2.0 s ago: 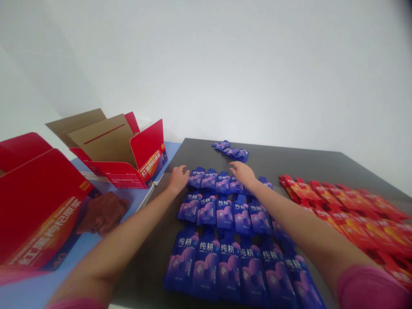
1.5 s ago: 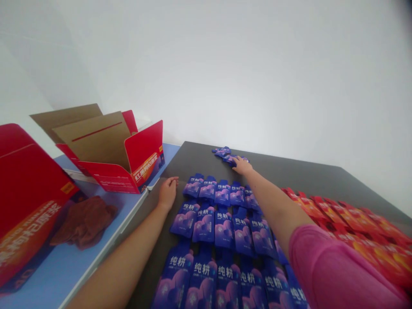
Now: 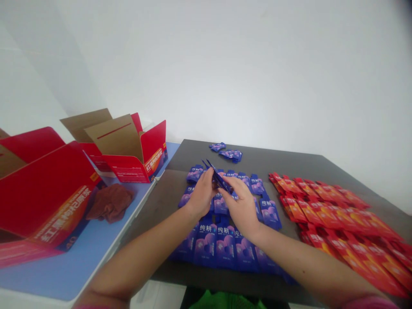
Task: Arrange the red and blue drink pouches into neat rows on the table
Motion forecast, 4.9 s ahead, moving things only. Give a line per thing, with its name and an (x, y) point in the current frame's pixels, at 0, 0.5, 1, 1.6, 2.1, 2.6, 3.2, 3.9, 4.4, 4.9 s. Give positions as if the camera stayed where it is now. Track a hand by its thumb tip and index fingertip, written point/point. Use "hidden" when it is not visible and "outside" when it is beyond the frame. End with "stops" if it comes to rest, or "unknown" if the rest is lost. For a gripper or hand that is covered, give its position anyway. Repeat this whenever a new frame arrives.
blue drink pouch: (219, 177) (231, 155) (220, 177) stops
blue drink pouch: (215, 179) (178, 182) (174, 187) (184, 188) (225, 166) (232, 179) stops
left hand: (214, 168)/(218, 173) (171, 174)/(180, 176) (168, 183)/(177, 182) (178, 184)/(189, 180) (186, 186)/(198, 182) (183, 185)/(194, 180) stops
right hand: (222, 189)/(220, 179) (240, 162)/(237, 158) (219, 181)/(218, 180) (199, 201)/(197, 191) (232, 177)/(225, 166) (235, 179)/(231, 175) (235, 174)/(236, 170) (242, 216)/(234, 204) (241, 223)/(235, 207) (252, 200)/(248, 192)

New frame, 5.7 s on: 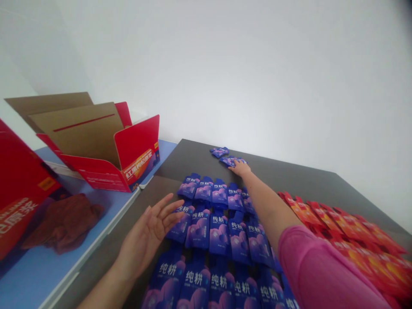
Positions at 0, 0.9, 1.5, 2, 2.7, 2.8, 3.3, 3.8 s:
blue drink pouch: (236, 162) (245, 173) (285, 189) (251, 198) stops
blue drink pouch: hidden hidden (251, 170) (251, 170) (251, 170) (249, 168) (251, 168) (277, 204)
left hand: (153, 203)/(172, 195) (211, 194)/(219, 194) (269, 197)/(267, 187) (232, 200)/(233, 194) (231, 178)/(232, 173) (230, 176)/(231, 171) (229, 181)/(230, 177) (242, 194)/(244, 191)
right hand: (229, 167)/(234, 161) (254, 170)/(244, 166) (276, 185)/(277, 188) (250, 190)/(250, 193) (249, 177)/(249, 173) (241, 176)/(241, 169) (248, 170)/(246, 170) (278, 209)/(271, 204)

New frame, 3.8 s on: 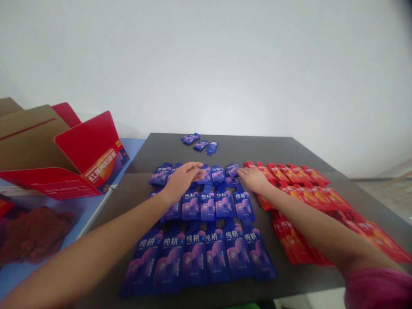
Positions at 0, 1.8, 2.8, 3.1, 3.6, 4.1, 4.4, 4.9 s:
blue drink pouch: (212, 148) (208, 148) (261, 197) (254, 203) (245, 203) stops
left hand: (201, 169)/(204, 167) (216, 155)/(209, 151) (250, 170)/(256, 167) (239, 179)/(244, 177) (230, 183)/(234, 181) stops
right hand: (241, 176)/(237, 174) (268, 179)/(264, 177) (268, 199)/(266, 204) (261, 208)/(261, 210) (252, 210)/(251, 209) (245, 211)/(248, 202) (247, 204)/(246, 202) (249, 202)/(246, 200)

